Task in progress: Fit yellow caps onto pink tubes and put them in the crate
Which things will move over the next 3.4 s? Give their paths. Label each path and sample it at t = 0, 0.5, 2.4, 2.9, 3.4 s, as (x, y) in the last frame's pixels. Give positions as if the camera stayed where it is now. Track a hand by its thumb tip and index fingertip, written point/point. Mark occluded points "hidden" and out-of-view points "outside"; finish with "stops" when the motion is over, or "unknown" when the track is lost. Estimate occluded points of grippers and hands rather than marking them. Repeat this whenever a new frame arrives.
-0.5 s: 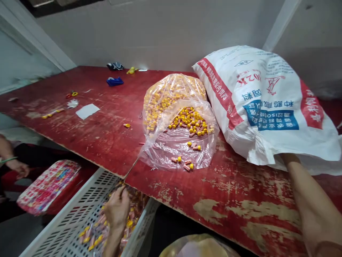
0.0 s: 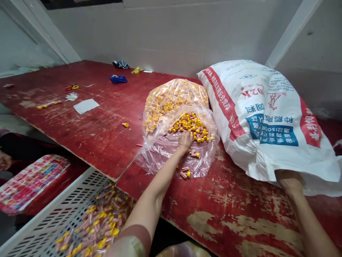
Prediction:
left hand: (192, 135)/(192, 136) (201, 160)/(198, 156) (167, 136)/(169, 136) (167, 140)/(170, 136) (200, 181)/(200, 179)
right hand: (275, 167)/(278, 173) (245, 200)/(243, 190) unknown

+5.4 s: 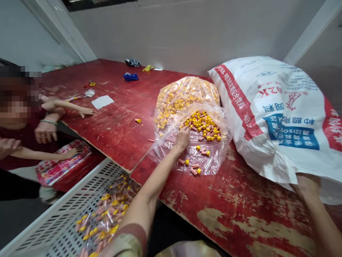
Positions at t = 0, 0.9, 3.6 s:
left hand: (188, 134)/(193, 132) (222, 182)/(219, 180) (202, 160)/(199, 157)
right hand: (284, 170)/(291, 177) (233, 190)/(233, 184) unknown

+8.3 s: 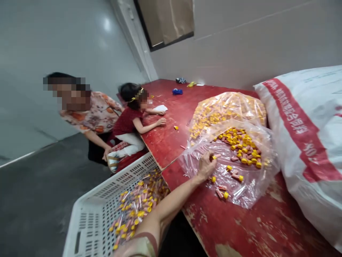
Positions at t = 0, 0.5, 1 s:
yellow cap with pink stem: (216, 157) (216, 178) (233, 199)
left hand: (215, 158)/(216, 156) (221, 182)/(216, 179) (233, 201)/(229, 194)

